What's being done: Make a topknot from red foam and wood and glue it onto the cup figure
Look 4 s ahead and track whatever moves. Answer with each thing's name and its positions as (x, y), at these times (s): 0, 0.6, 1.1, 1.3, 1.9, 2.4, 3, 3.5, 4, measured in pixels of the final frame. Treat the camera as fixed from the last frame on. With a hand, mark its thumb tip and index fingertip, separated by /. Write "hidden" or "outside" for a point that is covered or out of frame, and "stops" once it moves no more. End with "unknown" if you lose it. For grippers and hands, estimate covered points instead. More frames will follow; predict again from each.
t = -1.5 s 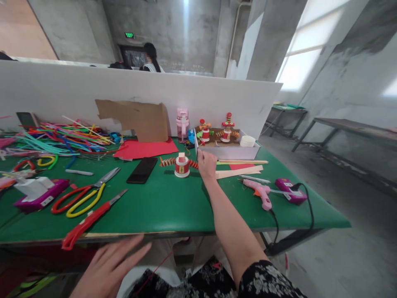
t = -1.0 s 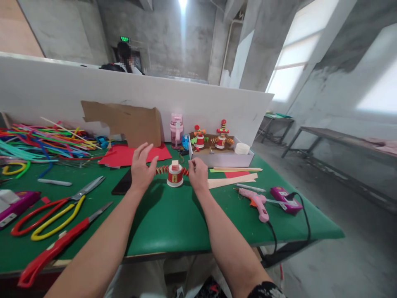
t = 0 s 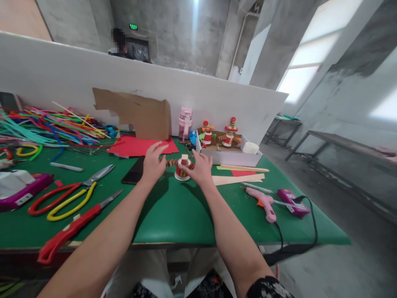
red and white cup figure with coiled arms: (183, 170) (183, 170) (178, 176) (177, 176) (177, 176) (178, 176) (180, 173) stops
left hand: (164, 155)/(169, 144) (171, 155)/(175, 151) (181, 162)/(181, 161) (180, 162)/(180, 162) (179, 162)/(180, 163) (180, 164)/(181, 164) (176, 157)/(178, 157) (169, 152)/(173, 156) (175, 156)/(177, 157)
right hand: (182, 165)/(191, 150) (179, 165)/(188, 149) (175, 173)/(180, 154) (172, 175)/(178, 155) (171, 174)/(178, 155) (172, 174)/(178, 156) (176, 171)/(182, 154) (180, 166)/(188, 153) (177, 171)/(182, 155)

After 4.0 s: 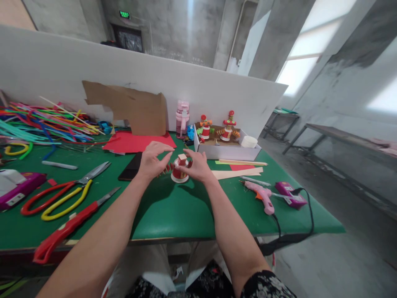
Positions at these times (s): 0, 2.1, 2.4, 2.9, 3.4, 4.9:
left hand: (173, 151)/(175, 152) (174, 154)/(177, 151) (163, 146)/(167, 146) (176, 158)/(177, 155) (177, 160)/(179, 159) (165, 145)/(173, 163)
right hand: (175, 167)/(180, 150) (174, 169)/(178, 148) (188, 155)/(186, 145) (178, 158)/(180, 159) (172, 170)/(176, 156) (181, 175)/(187, 175)

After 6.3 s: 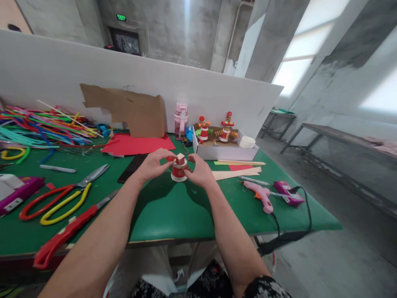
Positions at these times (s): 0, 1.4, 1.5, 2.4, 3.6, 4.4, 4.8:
pink hot glue gun: (261, 195) (261, 195) (261, 195) (265, 188) (198, 169) stops
right hand: (184, 170)/(186, 157) (195, 182)/(194, 176) (201, 184)/(199, 179) (259, 193)/(265, 195) (194, 175)/(192, 177) (194, 173)/(192, 175) (194, 173)/(192, 173)

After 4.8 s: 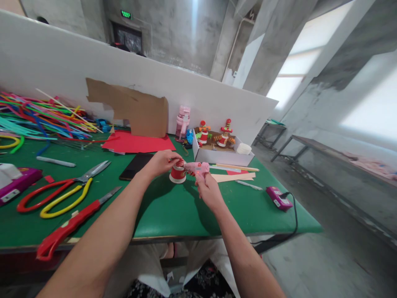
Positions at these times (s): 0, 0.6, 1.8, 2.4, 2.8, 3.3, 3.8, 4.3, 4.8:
pink hot glue gun: (200, 170) (202, 170) (202, 168) (202, 167) (203, 167) (202, 167) (202, 167) (204, 168) (210, 170)
right hand: (196, 174)/(194, 174) (199, 175)/(197, 178) (199, 174)/(198, 177) (197, 171)/(198, 177) (198, 171)/(198, 176) (198, 172)/(196, 174) (199, 172)/(196, 174) (199, 173)/(198, 176) (204, 170)/(204, 174)

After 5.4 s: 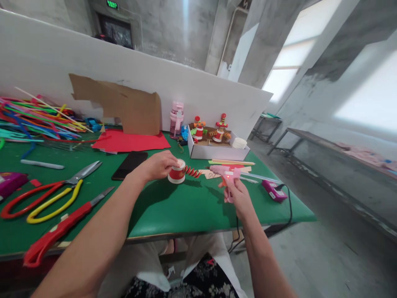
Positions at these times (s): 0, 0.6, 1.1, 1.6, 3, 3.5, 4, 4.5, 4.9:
pink hot glue gun: (228, 175) (253, 188) (250, 189) (247, 188) (250, 192) stops
left hand: (171, 166)/(179, 170) (170, 166)/(178, 169) (171, 165)/(177, 169) (166, 156)/(174, 154) unknown
right hand: (224, 176)/(222, 182) (246, 185)/(247, 190) (249, 189)/(251, 199) (252, 183)/(251, 187) (177, 158)/(175, 160) (199, 160)/(197, 157) (175, 170)/(178, 162) stops

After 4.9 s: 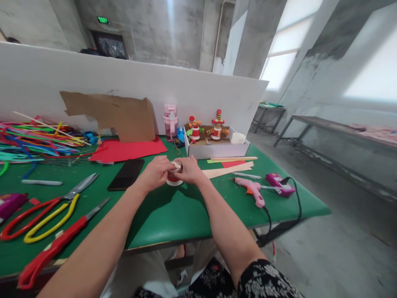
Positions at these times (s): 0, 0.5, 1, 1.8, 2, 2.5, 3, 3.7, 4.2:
left hand: (165, 169)/(177, 170) (165, 169)/(177, 170) (165, 169)/(177, 170) (165, 170)/(177, 169) (165, 169)/(176, 167) (155, 161)/(166, 154) (164, 162)/(172, 161) (163, 162)/(170, 161) (157, 169)/(168, 159)
right hand: (171, 174)/(171, 167) (171, 174)/(170, 166) (172, 174)/(171, 166) (171, 174)/(171, 167) (171, 174)/(171, 166) (177, 158)/(177, 152) (178, 163)/(178, 164) (178, 160)/(176, 163) (172, 169)/(180, 174)

